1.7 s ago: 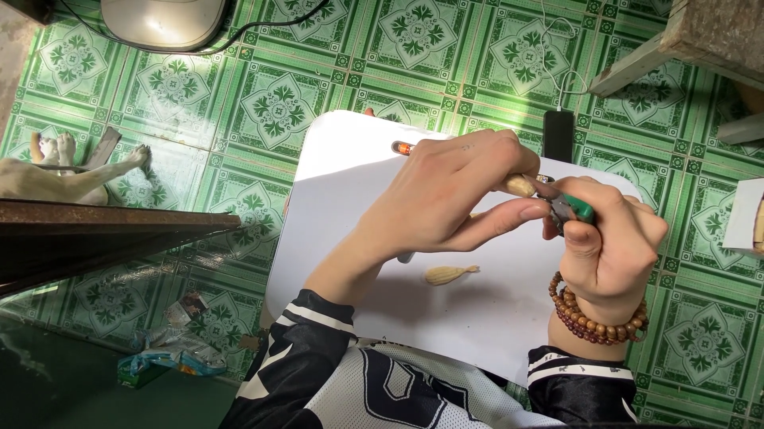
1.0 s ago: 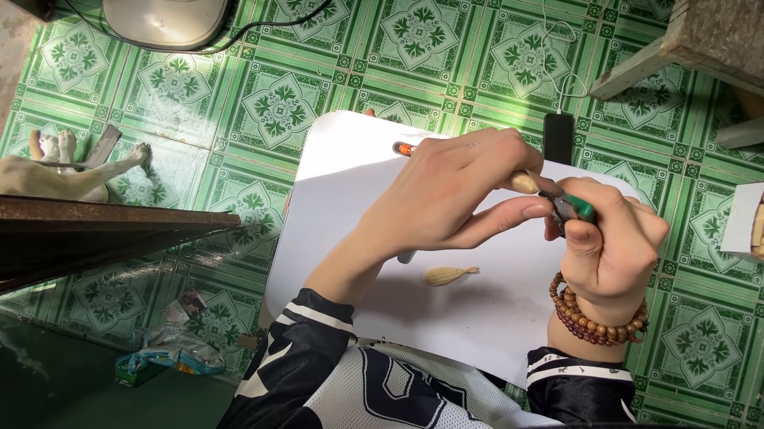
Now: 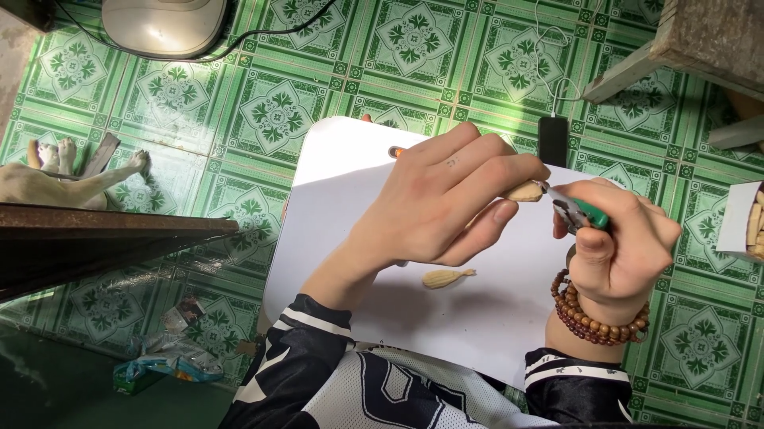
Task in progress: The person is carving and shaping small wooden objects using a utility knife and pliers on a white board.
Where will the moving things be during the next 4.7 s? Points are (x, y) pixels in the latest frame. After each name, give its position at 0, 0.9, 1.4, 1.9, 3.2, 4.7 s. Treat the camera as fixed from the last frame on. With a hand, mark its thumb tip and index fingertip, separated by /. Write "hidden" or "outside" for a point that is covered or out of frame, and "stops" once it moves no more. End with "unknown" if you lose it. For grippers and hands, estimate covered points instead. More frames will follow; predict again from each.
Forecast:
green utility knife: (581, 212) (582, 178) (556, 171) (557, 191) (539, 214) (568, 195)
small tapered wooden piece: (523, 191) (509, 112) (499, 110) (498, 126) (480, 154) (487, 152)
left hand: (509, 198)/(534, 174) (486, 127)/(533, 86) (490, 121)/(515, 88) (485, 134)/(506, 117) (466, 166)/(476, 153) (489, 169)/(534, 92)
right hand: (590, 235)/(564, 185) (572, 181)/(576, 158) (546, 178)/(560, 136) (547, 191)/(555, 157) (539, 222)/(540, 179) (551, 204)/(568, 153)

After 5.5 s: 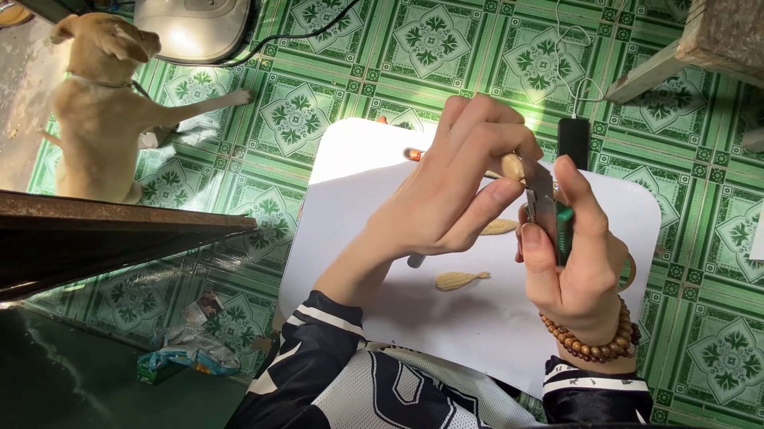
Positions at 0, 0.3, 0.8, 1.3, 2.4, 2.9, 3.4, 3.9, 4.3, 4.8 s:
green utility knife: (552, 220) (555, 220) (557, 215) (555, 209) (508, 168) (400, 221) (396, 232) (393, 231) stops
small tapered wooden piece: (512, 168) (514, 167) (511, 165) (512, 165) (469, 128) (375, 184) (370, 204) (364, 209) (361, 212) (362, 214)
left hand: (509, 181)/(526, 161) (515, 183)/(527, 160) (511, 184)/(521, 160) (517, 179)/(521, 161) (469, 142)/(481, 100) (375, 198)/(367, 162) (373, 211)/(370, 198) (367, 212)/(368, 194) (365, 217)/(370, 201) (356, 218)/(370, 202)
right hand: (534, 225)/(569, 167) (538, 223)/(573, 167) (543, 221)/(580, 165) (543, 214)/(570, 157) (494, 178)/(502, 123) (389, 225)/(393, 188) (388, 233)/(398, 194) (386, 233)/(403, 195) (387, 232)/(397, 199) (387, 235)/(395, 203)

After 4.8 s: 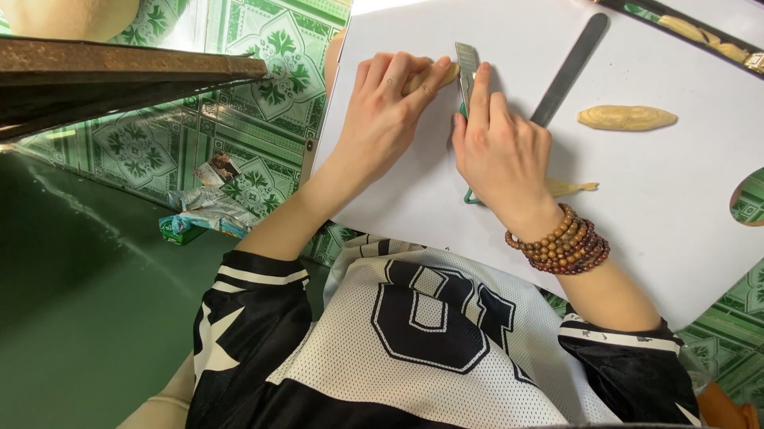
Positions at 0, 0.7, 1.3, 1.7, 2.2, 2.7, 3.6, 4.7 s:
green utility knife: (464, 111) (464, 115) (463, 123) (461, 107) (464, 123) (463, 112) (463, 113) (583, 246)
small tapered wooden piece: (430, 79) (427, 79) (428, 77) (427, 74) (425, 74) (425, 75) (429, 74) (548, 245)
left hand: (418, 82)/(447, 59) (413, 81)/(447, 59) (424, 82)/(448, 61) (429, 84)/(449, 60) (423, 81)/(448, 60) (426, 79)/(447, 59) (433, 86)/(454, 65) (552, 257)/(562, 231)
right hand: (458, 113)/(484, 63) (458, 115)/(481, 66) (460, 125)/(484, 76) (457, 108)/(479, 56) (458, 125)/(481, 77) (459, 116)/(481, 62) (457, 116)/(481, 67) (579, 254)/(589, 223)

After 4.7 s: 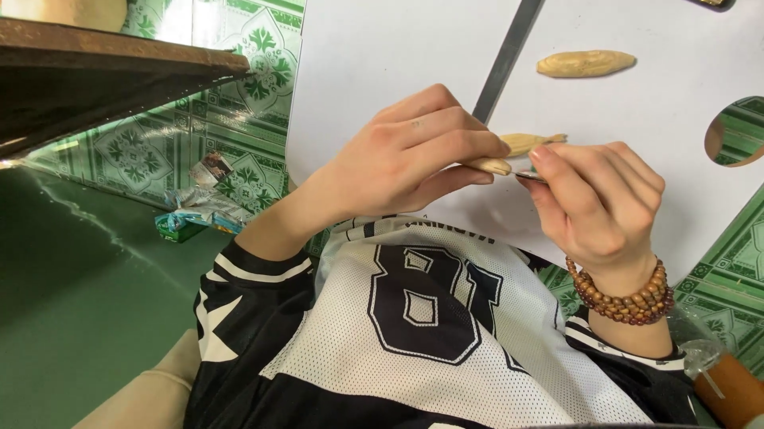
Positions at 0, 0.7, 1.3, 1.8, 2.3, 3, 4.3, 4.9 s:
green utility knife: (535, 176) (557, 205) (550, 207) (559, 215) (569, 222) (528, 216) (530, 230) (515, 232)
small tapered wooden piece: (487, 164) (496, 194) (494, 189) (492, 193) (474, 167) (470, 170) (478, 198) (479, 203)
left hand: (492, 175)/(499, 150) (514, 212)/(489, 180) (529, 220)/(478, 174) (495, 201)/(489, 183) (466, 185)/(513, 155) (465, 181)/(482, 169) (467, 219)/(534, 159) (471, 249)/(533, 185)
right hand: (532, 185)/(538, 152) (547, 211)/(558, 167) (541, 191)/(545, 178) (541, 215)/(539, 187) (532, 231)/(555, 196) (504, 220)/(515, 192) (507, 248)/(531, 202) (491, 250)/(528, 201)

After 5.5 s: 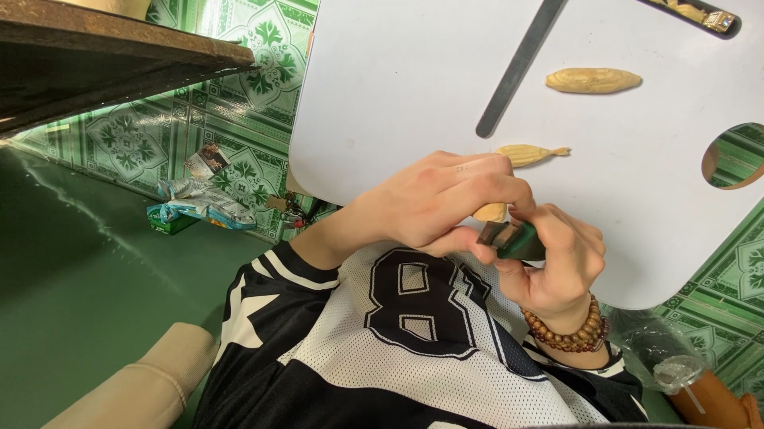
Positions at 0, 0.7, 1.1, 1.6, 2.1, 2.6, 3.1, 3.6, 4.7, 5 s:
green utility knife: (516, 241) (514, 235) (518, 234) (516, 232) (516, 227) (562, 216) (556, 223) (537, 223) (579, 213) (537, 222)
small tapered wooden piece: (489, 212) (481, 203) (485, 205) (493, 201) (491, 198) (487, 188) (498, 184) (502, 192) (480, 181) (486, 179)
left hand: (473, 247)/(524, 204) (486, 257)/(502, 196) (486, 252)/(503, 197) (479, 244)/(511, 189) (488, 249)/(514, 186) (496, 223)/(508, 181) (490, 197)/(517, 185) (513, 238)/(511, 195) (506, 193)/(489, 172) (495, 197)/(494, 175)
right hand: (494, 256)/(528, 211) (492, 249)/(524, 206) (495, 250)/(529, 202) (491, 245)/(533, 199) (477, 237)/(527, 193) (527, 219)/(570, 184) (531, 231)/(568, 192) (514, 238)/(553, 188) (546, 222)/(578, 177) (518, 239)/(545, 186)

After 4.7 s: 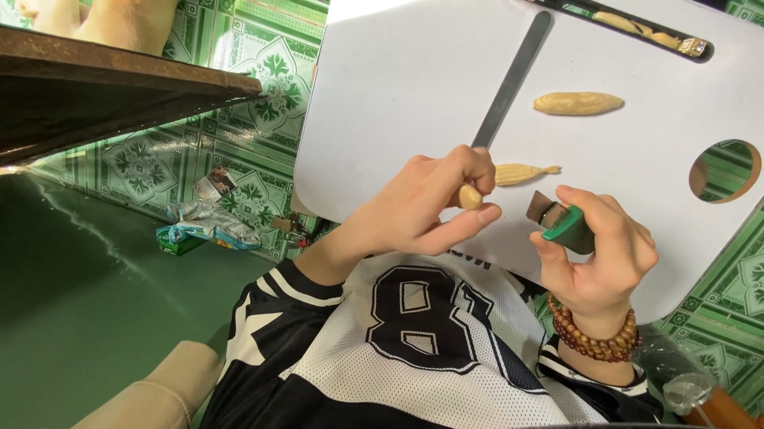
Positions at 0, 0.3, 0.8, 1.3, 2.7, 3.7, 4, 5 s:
green utility knife: (566, 226) (526, 236) (519, 236) (525, 237) (515, 243) (522, 235) (526, 231) (545, 229)
small tapered wooden piece: (469, 197) (475, 195) (471, 195) (476, 206) (484, 216) (494, 207) (497, 204) (496, 219)
left hand: (493, 207)/(476, 189) (483, 211)/(482, 191) (480, 215)/(491, 184) (481, 221)/(487, 196) (496, 263)/(477, 207) (510, 258)/(483, 197) (512, 254)/(486, 193) (521, 248)/(486, 195)
right hand: (535, 235)/(564, 192) (509, 251)/(533, 202) (504, 251)/(528, 201) (507, 251)/(533, 201) (494, 256)/(523, 205) (501, 249)/(531, 200) (502, 248)/(535, 197) (509, 239)/(553, 197)

